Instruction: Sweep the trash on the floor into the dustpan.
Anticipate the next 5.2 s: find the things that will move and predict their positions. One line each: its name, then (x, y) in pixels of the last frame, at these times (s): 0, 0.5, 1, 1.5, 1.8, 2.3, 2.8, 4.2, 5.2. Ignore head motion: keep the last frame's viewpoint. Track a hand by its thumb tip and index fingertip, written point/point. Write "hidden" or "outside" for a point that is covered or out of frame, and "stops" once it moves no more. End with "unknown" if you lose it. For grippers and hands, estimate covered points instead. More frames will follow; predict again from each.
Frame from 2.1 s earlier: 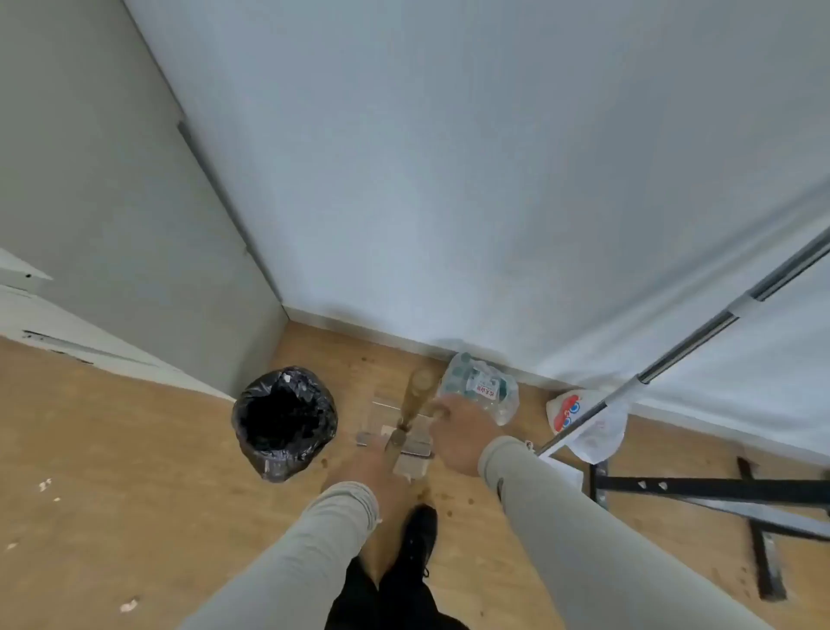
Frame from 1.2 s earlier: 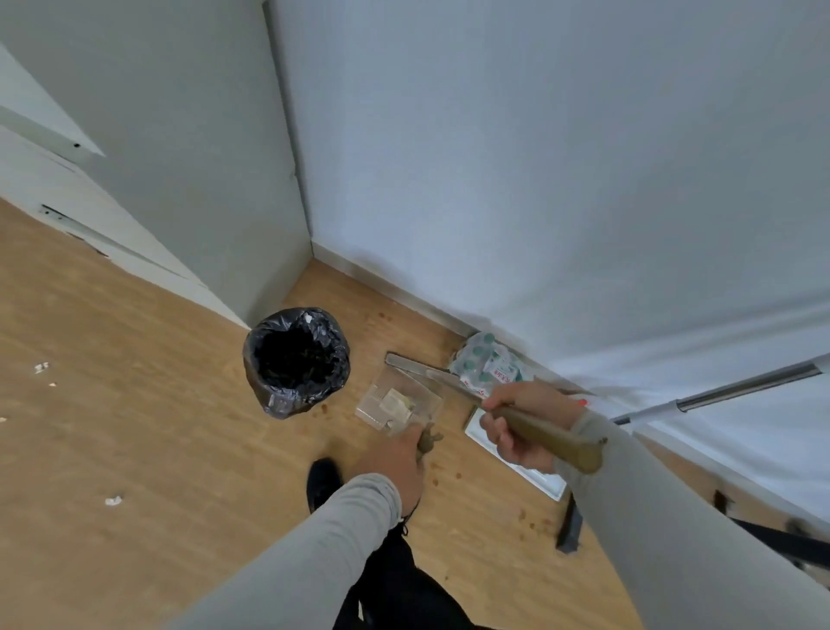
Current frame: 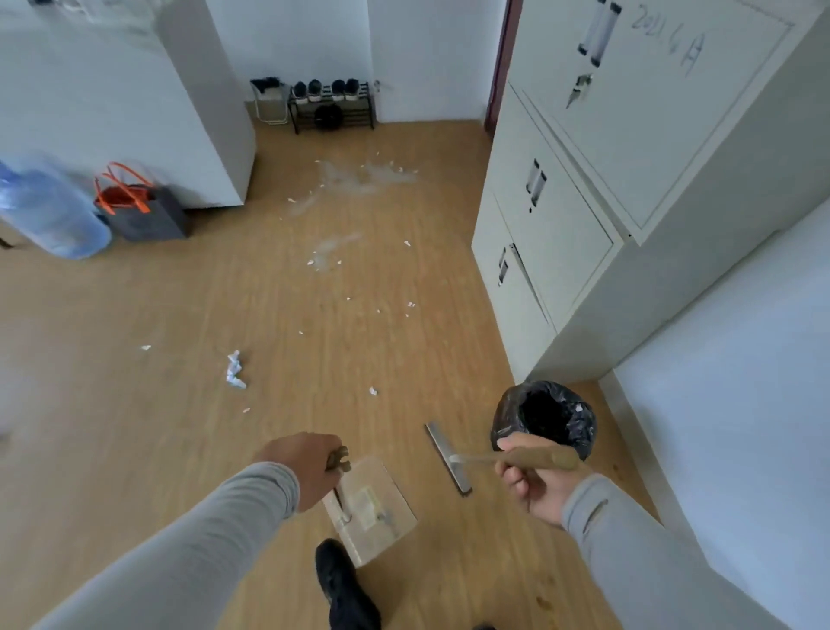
long-handled broom: (482, 457) (387, 388) (402, 306) (378, 322) (337, 336) (328, 330) (373, 263) (386, 213) (342, 206)
clear dustpan with long handle: (364, 508) (269, 420) (312, 339) (299, 329) (280, 332) (274, 332) (285, 280) (333, 226) (283, 228)
left hand: (339, 465)/(328, 469) (253, 396)/(240, 405) (280, 331)/(273, 336) (282, 329)/(277, 332) (267, 333)/(261, 338) (266, 335)/(258, 340) (276, 279)/(267, 285) (325, 227)/(318, 232) (266, 233)/(262, 239)
right hand: (495, 446)/(502, 455) (420, 440)/(419, 436) (424, 329)/(420, 329) (383, 344)/(388, 356) (366, 355)/(370, 358) (356, 336)/(367, 335) (390, 284)/(401, 281) (411, 211)/(411, 218) (368, 204)/(371, 210)

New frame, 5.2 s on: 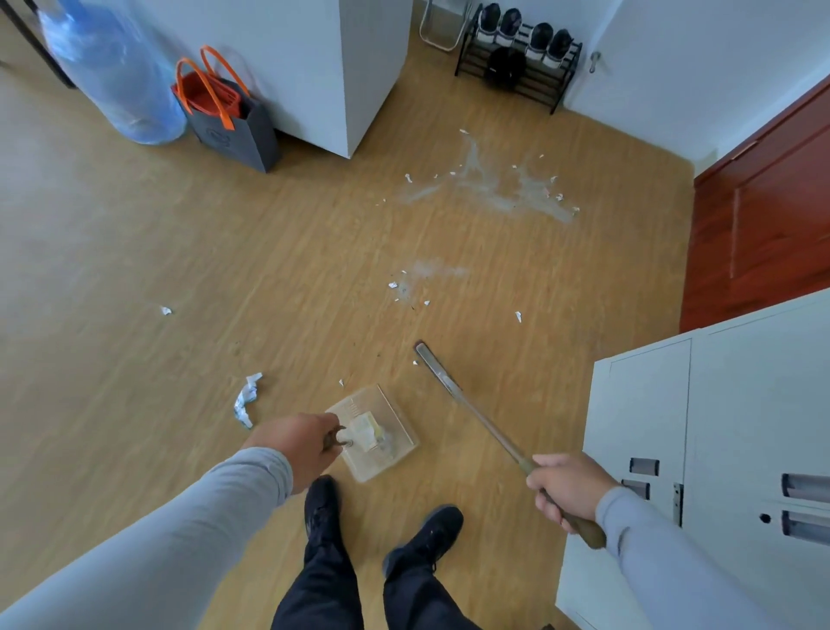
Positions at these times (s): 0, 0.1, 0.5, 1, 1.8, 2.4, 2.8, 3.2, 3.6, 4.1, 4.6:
long-handled broom: (484, 421) (469, 405) (399, 413) (360, 409) (603, 316) (616, 287) (611, 280) (592, 265) (544, 211) (477, 212) (453, 201)
clear dustpan with long handle: (368, 433) (342, 425) (280, 405) (262, 400) (446, 306) (532, 268) (532, 259) (515, 250) (452, 213) (371, 199) (376, 193)
left hand: (337, 439)/(326, 442) (304, 432)/(296, 432) (248, 399)/(232, 405) (230, 393)/(220, 397) (419, 302)/(404, 304) (525, 269)/(516, 271) (524, 258)/(515, 258) (504, 254)/(494, 258) (416, 220)/(410, 220) (339, 192)/(332, 196) (327, 187)/(320, 189)
right hand: (535, 487)/(529, 459) (502, 461)/(497, 437) (412, 464)/(408, 451) (391, 469)/(395, 441) (622, 368)/(610, 361) (650, 327)/(635, 335) (674, 320)/(651, 315) (669, 301)/(648, 295) (558, 241)/(547, 250) (514, 239)/(507, 243) (501, 228)/(488, 223)

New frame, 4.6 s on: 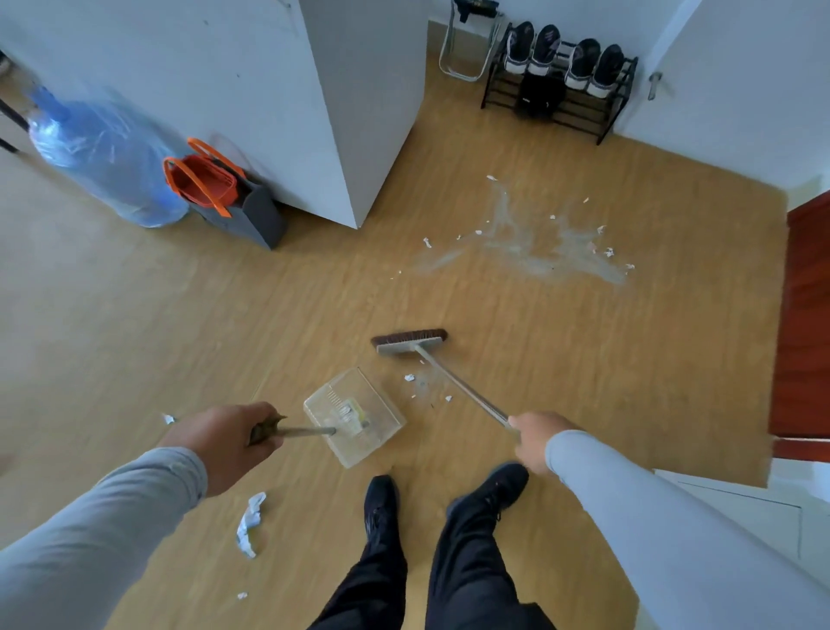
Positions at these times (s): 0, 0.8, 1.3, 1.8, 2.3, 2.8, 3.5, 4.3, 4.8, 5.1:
long-handled broom: (460, 384) (501, 406) (503, 456) (449, 457) (475, 439) (512, 441) (519, 348) (546, 366) (533, 380) (564, 380)
clear dustpan with long handle: (349, 417) (360, 425) (363, 427) (376, 411) (366, 407) (361, 416) (435, 339) stops
left hand: (276, 433)/(270, 431) (302, 433)/(297, 424) (328, 427)/(315, 426) (355, 405)/(340, 405) (347, 399)/(333, 401) (336, 417)/(325, 419) (413, 324)/(404, 326) stops
right hand: (525, 442)/(508, 413) (549, 490)/(543, 460) (582, 572)/(575, 528) (460, 548)/(461, 532) (508, 522)/(502, 494) (588, 551)/(580, 500) (570, 404)/(553, 393) (658, 434)/(634, 401) (612, 440)/(589, 409) (678, 446)/(655, 412)

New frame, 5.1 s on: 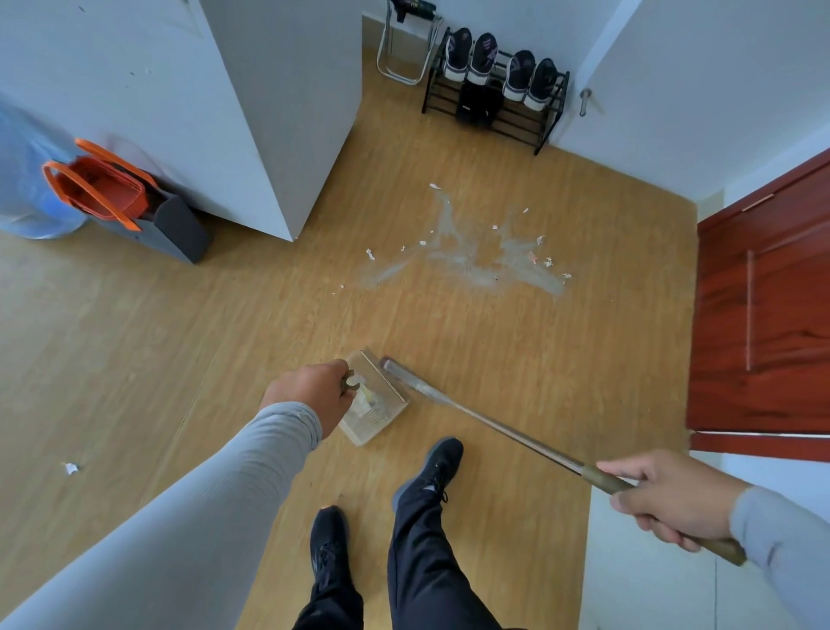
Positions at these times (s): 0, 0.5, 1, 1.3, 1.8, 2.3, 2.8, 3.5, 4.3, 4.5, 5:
long-handled broom: (508, 431) (478, 429) (643, 384) (733, 354) (757, 285) (806, 247) (767, 227) (727, 190) (725, 213) (748, 218) (755, 222)
clear dustpan with long handle: (368, 397) (375, 402) (476, 350) (559, 301) (610, 224) (662, 193) (691, 197) (681, 207) (667, 218) (673, 214) (676, 218)
left hand: (347, 381)/(338, 384) (346, 386)/(336, 388) (438, 329)/(428, 331) (522, 279)/(509, 280) (587, 200)/(573, 202) (636, 177)/(622, 179) (662, 194)/(654, 194) (661, 208)/(650, 211) (650, 220)/(640, 223) (655, 219)/(650, 218) (656, 223)/(650, 223)
right hand: (619, 507)/(596, 463) (555, 478)/(535, 444) (698, 471)/(681, 455) (759, 426)/(762, 426) (803, 342)/(817, 348) outside/(827, 287) (789, 250)/(771, 256) (781, 215)/(755, 221) (806, 228)/(771, 229) outside/(805, 227) (827, 248)/(794, 245)

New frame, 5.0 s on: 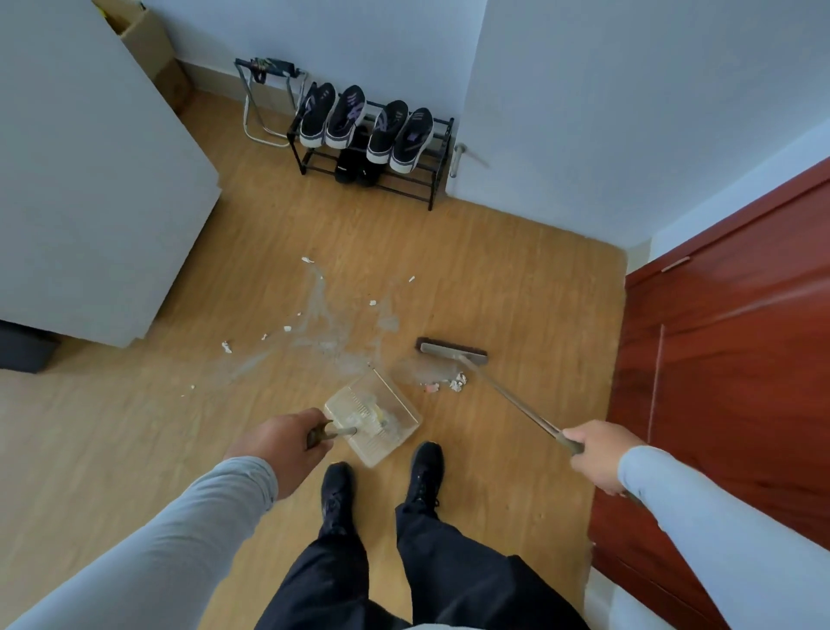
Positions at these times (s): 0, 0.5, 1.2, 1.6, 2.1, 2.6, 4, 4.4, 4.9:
long-handled broom: (510, 397) (503, 448) (388, 447) (449, 444) (416, 464) (434, 443) (434, 258) (399, 265) (411, 355)
clear dustpan with long handle: (368, 418) (351, 421) (351, 408) (351, 399) (353, 401) (354, 404) (290, 342) (309, 323) (261, 419)
left hand: (326, 436)/(319, 436) (319, 421)/(313, 418) (354, 383)/(343, 381) (346, 383)/(333, 383) (348, 384)/(335, 381) (342, 390)/(330, 391) (231, 368)/(225, 372) (245, 370)/(238, 373) (198, 473)/(193, 479)
right hand: (575, 457)/(558, 431) (580, 558)/(565, 511) (395, 537)/(388, 516) (485, 553)/(494, 502) (473, 562)/(478, 514) (443, 523)/(446, 490) (467, 287)/(462, 292) (431, 301)/(429, 308) (486, 371)/(471, 358)

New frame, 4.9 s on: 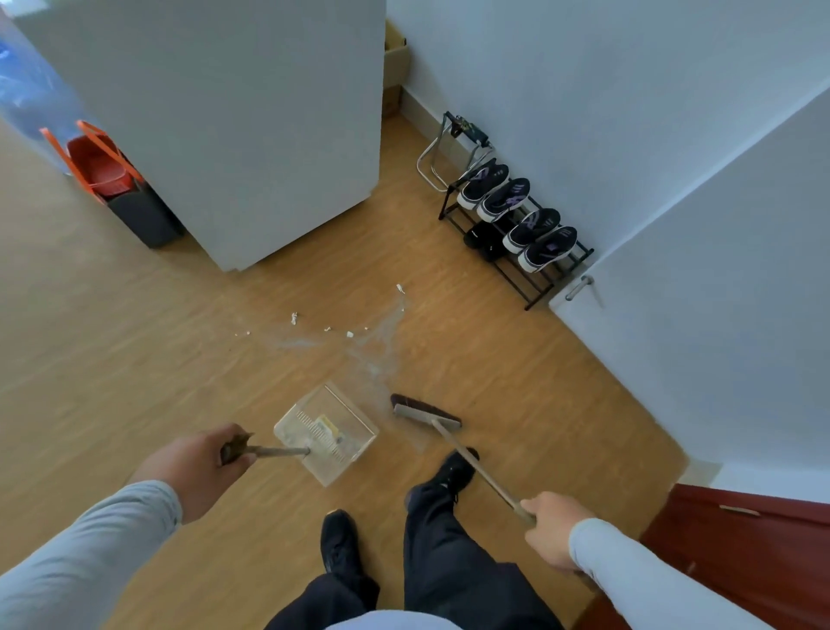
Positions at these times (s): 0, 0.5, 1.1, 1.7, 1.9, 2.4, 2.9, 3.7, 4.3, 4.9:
long-handled broom: (469, 459) (424, 420) (500, 454) (514, 524) (524, 501) (471, 541) (467, 530) (440, 533) (481, 511) (457, 492)
clear dustpan with long handle: (322, 435) (300, 463) (328, 472) (355, 491) (368, 495) (387, 482) (378, 469) (371, 473) (340, 482) (325, 477)
left hand: (251, 451)/(243, 452) (209, 485)/(202, 483) (244, 487)/(238, 481) (297, 492)/(292, 484) (312, 493)/(307, 483) (366, 472)/(357, 468) (361, 463)/(355, 458) (360, 460)/(353, 453) (311, 483)/(302, 483) (306, 482)/(300, 481)
right hand: (534, 527)/(521, 499) (512, 456)/(482, 437) (616, 529)/(583, 494) outside/(603, 605) (583, 615)/(573, 569) outside/(498, 614) (472, 616)/(465, 603) (471, 627)/(459, 615) (510, 591)/(502, 560) (524, 592)/(513, 538)

